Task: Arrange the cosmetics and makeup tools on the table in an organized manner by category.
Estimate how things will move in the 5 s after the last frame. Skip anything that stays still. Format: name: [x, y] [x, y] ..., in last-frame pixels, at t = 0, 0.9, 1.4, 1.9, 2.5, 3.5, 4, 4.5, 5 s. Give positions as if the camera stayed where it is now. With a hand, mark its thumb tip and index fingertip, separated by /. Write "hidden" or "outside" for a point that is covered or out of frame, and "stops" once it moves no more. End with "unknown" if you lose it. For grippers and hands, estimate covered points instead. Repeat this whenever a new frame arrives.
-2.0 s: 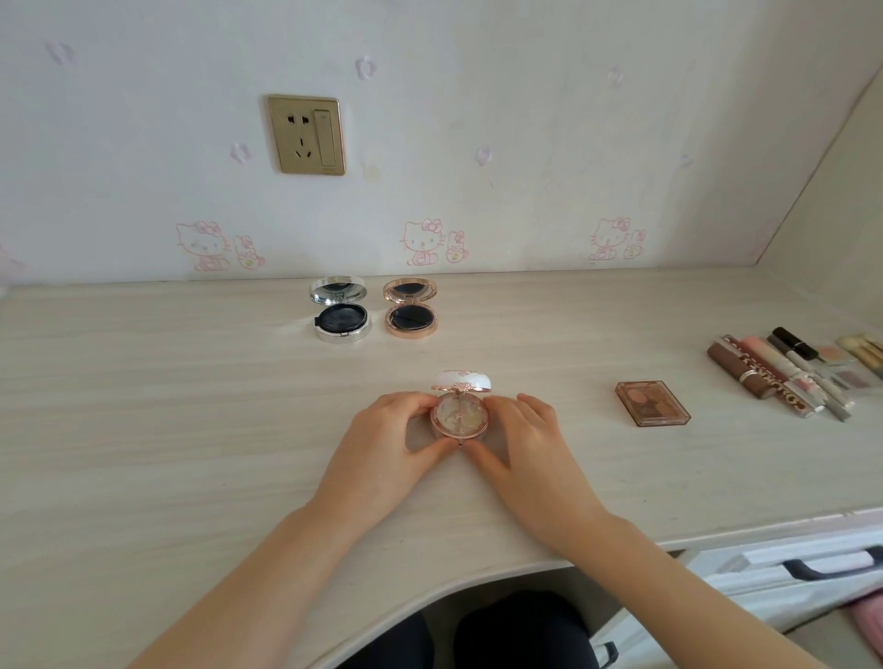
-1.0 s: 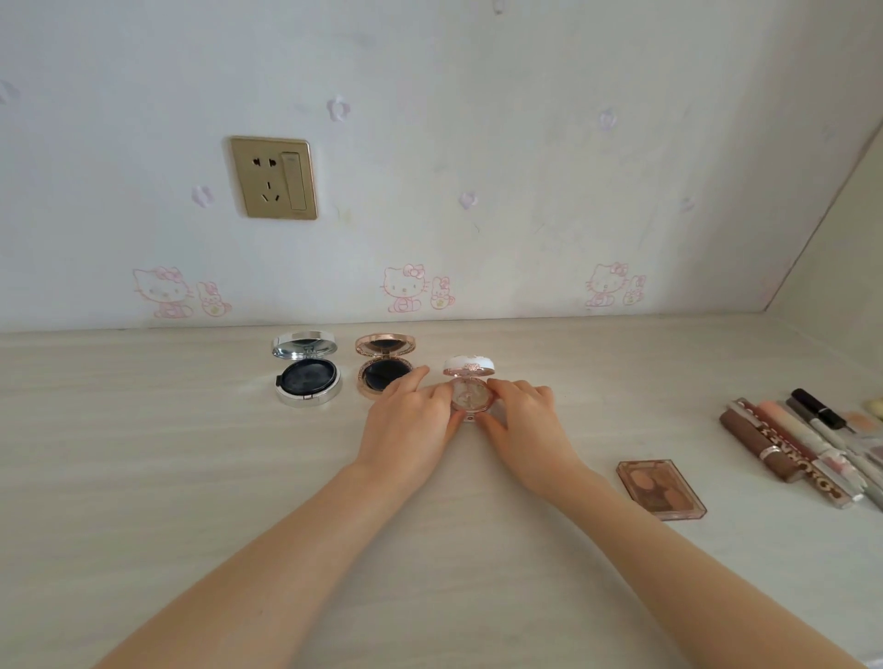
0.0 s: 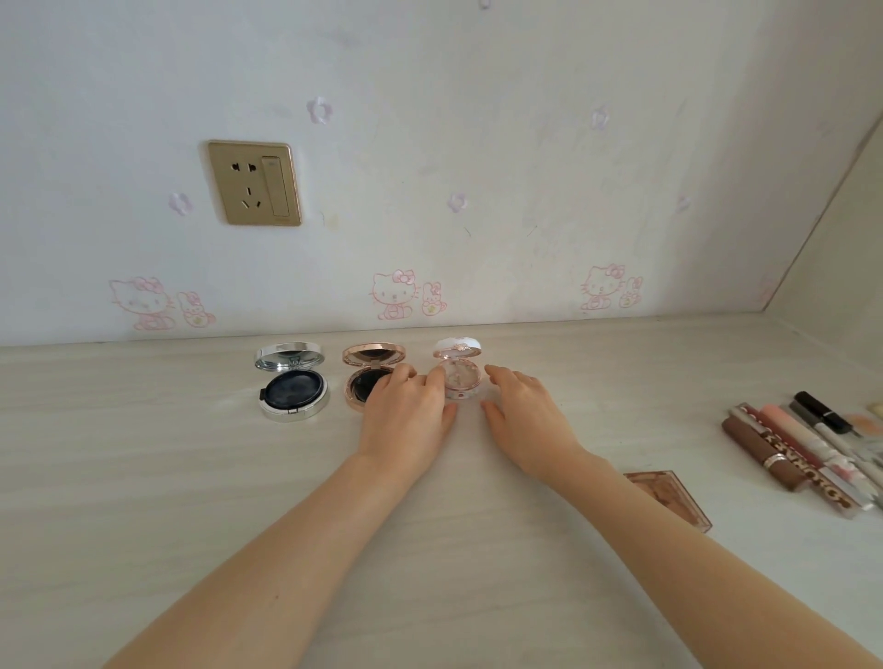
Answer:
brown four-color eyeshadow palette: [672, 495] [653, 502] [659, 508] [554, 518] [405, 538] [373, 536] [384, 548] [419, 551] [416, 550]
left hand: [448, 414]/[434, 390] [652, 490]/[611, 465] [634, 512]/[638, 469] [541, 500]/[527, 480] [386, 517]/[385, 497] [343, 516]/[390, 518] [351, 523]/[369, 496] [400, 582]/[402, 543] [397, 574]/[400, 540]
right hand: [488, 397]/[486, 368] [673, 489]/[668, 493] [680, 505]/[681, 470] [579, 501]/[564, 463] [401, 578]/[399, 477] [365, 579]/[354, 491] [403, 503]/[372, 460] [414, 494]/[392, 473] [421, 493]/[387, 487]

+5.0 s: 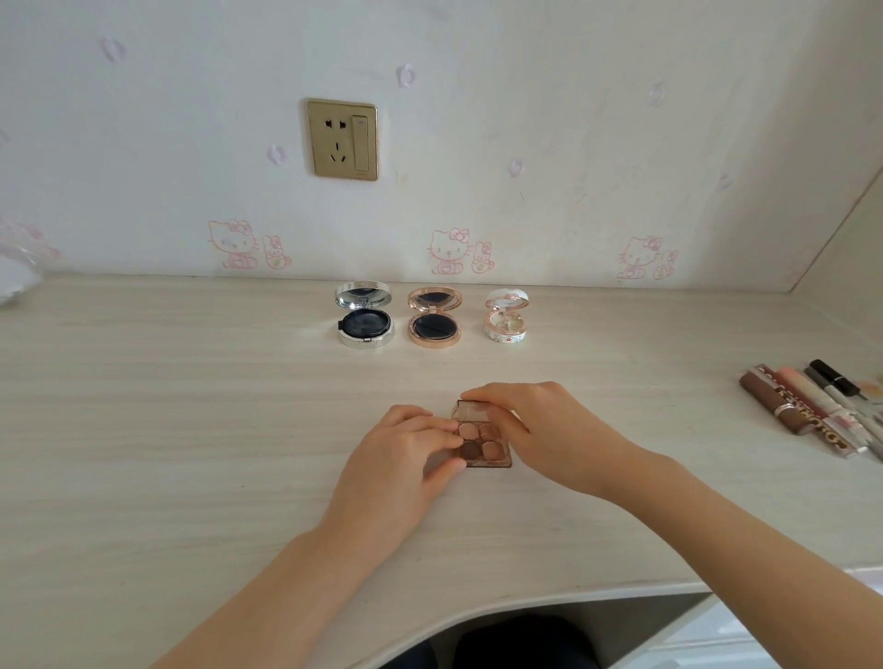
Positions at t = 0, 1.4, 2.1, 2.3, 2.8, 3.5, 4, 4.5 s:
brown four-color eyeshadow palette: [481, 441] [461, 430] [361, 378] [358, 372] stops
left hand: [464, 460]/[466, 437] [441, 444]/[453, 423] [334, 395]/[348, 375] [333, 388]/[346, 368] [331, 394]/[334, 371] [533, 421]/[540, 397] [722, 405]/[726, 392] [838, 363]/[839, 357]
right hand: [489, 397]/[458, 394] [486, 444]/[473, 415] [383, 387]/[387, 375] [380, 380]/[385, 367] [410, 386]/[412, 360] [622, 428]/[615, 389] [829, 436]/[819, 409] outside

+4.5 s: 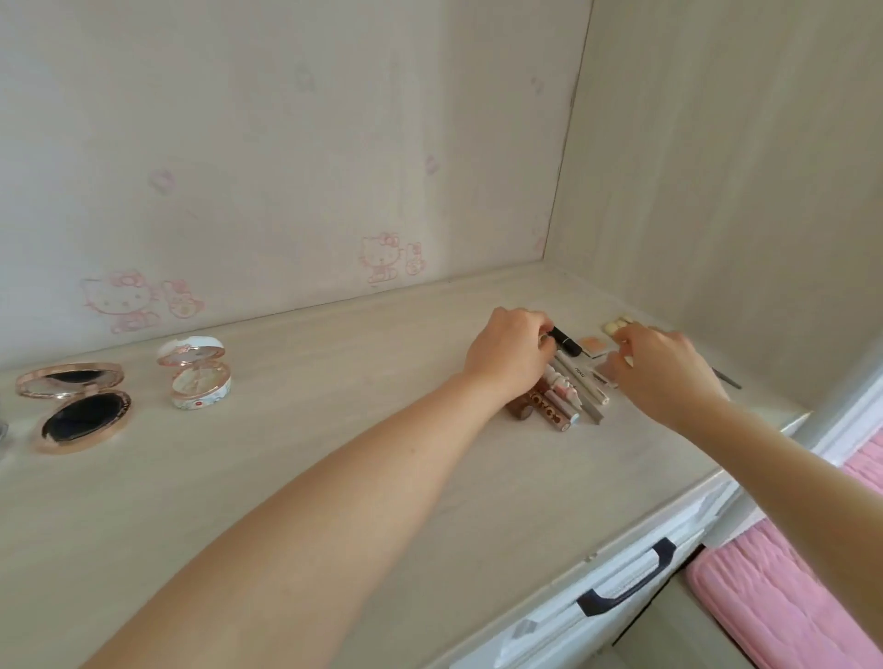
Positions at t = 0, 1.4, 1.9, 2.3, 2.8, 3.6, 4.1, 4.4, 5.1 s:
orange eyeshadow in clear square case: [593, 345] [587, 330] [487, 372] [323, 461] [133, 549] [72, 541] [56, 540] [109, 541] [143, 549]
left hand: [546, 332]/[551, 323] [580, 332]/[579, 318] [475, 378]/[472, 353] [308, 463]/[306, 445] [102, 541]/[120, 524] [16, 543]/[93, 514] [18, 529]/[58, 509] [74, 549]/[63, 515] [121, 574]/[112, 558]
right hand: [621, 350]/[618, 345] [604, 333]/[609, 325] [509, 373]/[496, 330] [341, 480]/[334, 424] [117, 594]/[122, 520] [39, 585]/[54, 514] [75, 515]/[45, 489] [121, 484]/[117, 476] [129, 487]/[129, 495]

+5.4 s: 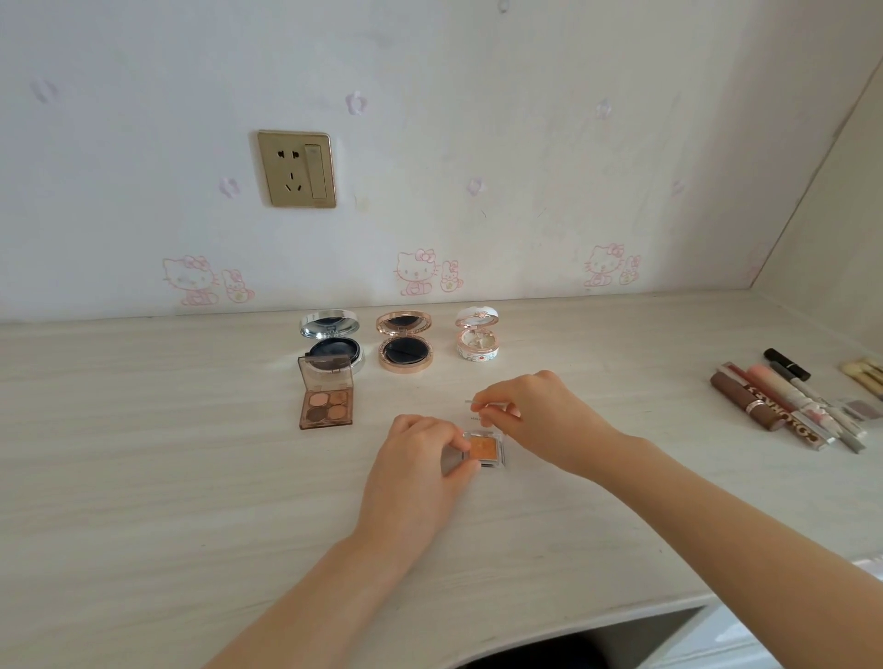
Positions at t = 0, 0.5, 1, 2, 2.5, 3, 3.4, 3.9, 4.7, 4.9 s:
orange eyeshadow in clear square case: [483, 448] [483, 447] [449, 427] [411, 403] stops
mauve eyeshadow in clear square case: [862, 411] [862, 411] [862, 411] [862, 411] [862, 411] [862, 411] [862, 411] [875, 410] outside outside
left hand: [477, 462]/[472, 448] [479, 455]/[473, 446] [434, 441]/[436, 436] [396, 428]/[398, 409] [511, 447]/[517, 425] [707, 428]/[708, 411] [807, 391]/[805, 390] [858, 390]/[827, 385] [877, 401]/[879, 390] [872, 405]/[875, 394]
right hand: [485, 406]/[472, 406] [503, 456]/[505, 428] [471, 438]/[468, 416] [440, 410]/[438, 387] [585, 437]/[575, 401] [790, 458]/[785, 423] outside [871, 405]/outside outside outside

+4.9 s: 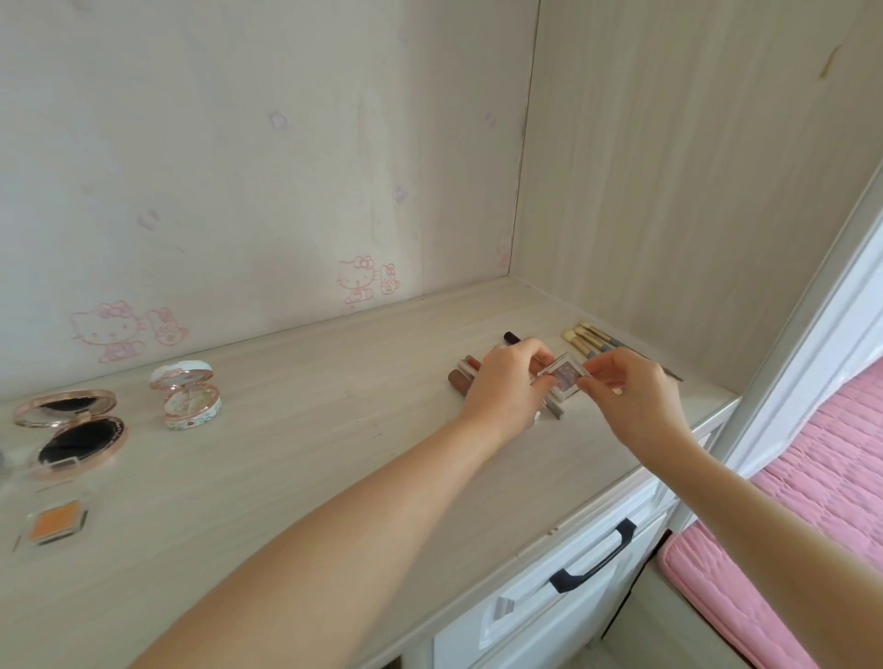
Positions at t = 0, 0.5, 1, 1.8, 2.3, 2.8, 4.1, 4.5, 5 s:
mauve eyeshadow in clear square case: [564, 377] [453, 426] [270, 505] [129, 537] [121, 544] [143, 541] [194, 550] [199, 547] [197, 533]
left hand: [553, 375]/[554, 364] [436, 424]/[438, 409] [253, 490]/[247, 491] [85, 536]/[150, 517] [80, 548]/[128, 529] [113, 549]/[148, 520] [164, 574]/[176, 550] [163, 576]/[176, 551] [166, 565]/[172, 545]
right hand: [580, 377]/[582, 370] [465, 434]/[446, 383] [271, 541]/[273, 464] [74, 583]/[110, 494] [89, 582]/[94, 508] [156, 517]/[123, 499] [184, 500]/[161, 504] [222, 522]/[221, 480] [208, 550]/[217, 513]

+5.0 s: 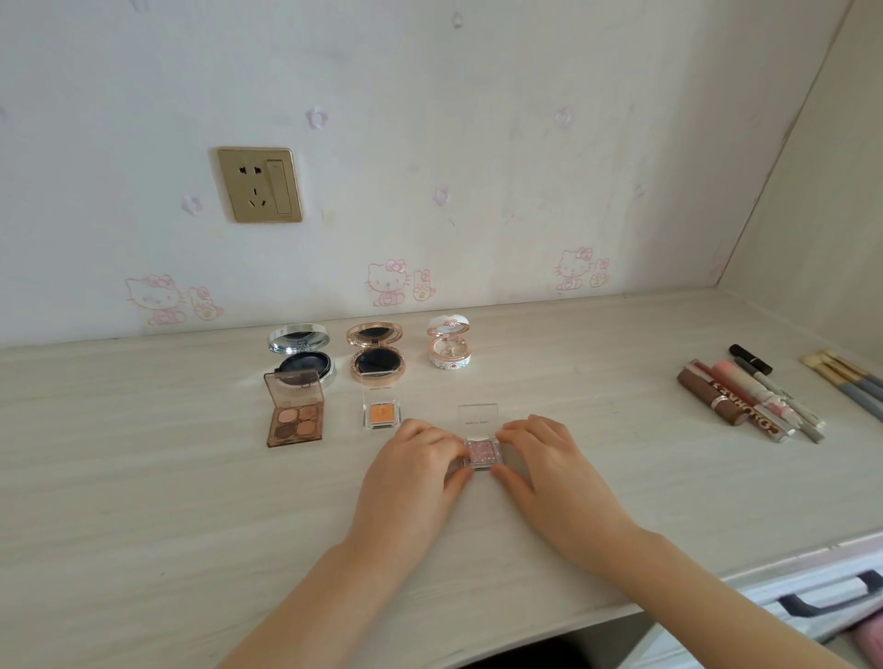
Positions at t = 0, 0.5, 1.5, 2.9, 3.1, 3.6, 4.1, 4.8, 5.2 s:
mauve eyeshadow in clear square case: [481, 451] [471, 411] [473, 407] [465, 407] stops
brown lipstick tube: [711, 397] [711, 397] [711, 397] [709, 395] [706, 401] [672, 424] [569, 417] [472, 415] [450, 455]
left hand: [471, 467]/[475, 454] [465, 414]/[462, 411] [468, 427]/[474, 414] [687, 388]/[692, 372] [677, 394]/[684, 373] [647, 430]/[646, 419] [563, 408]/[550, 405] [478, 428]/[477, 418] [436, 469]/[451, 449]
right hand: [497, 466]/[497, 440] [485, 416]/[484, 394] [518, 415]/[513, 388] [732, 418]/[739, 410] [739, 423]/[737, 411] [711, 443]/[700, 423] [607, 437]/[606, 429] [480, 456]/[478, 446] [457, 451]/[453, 426]

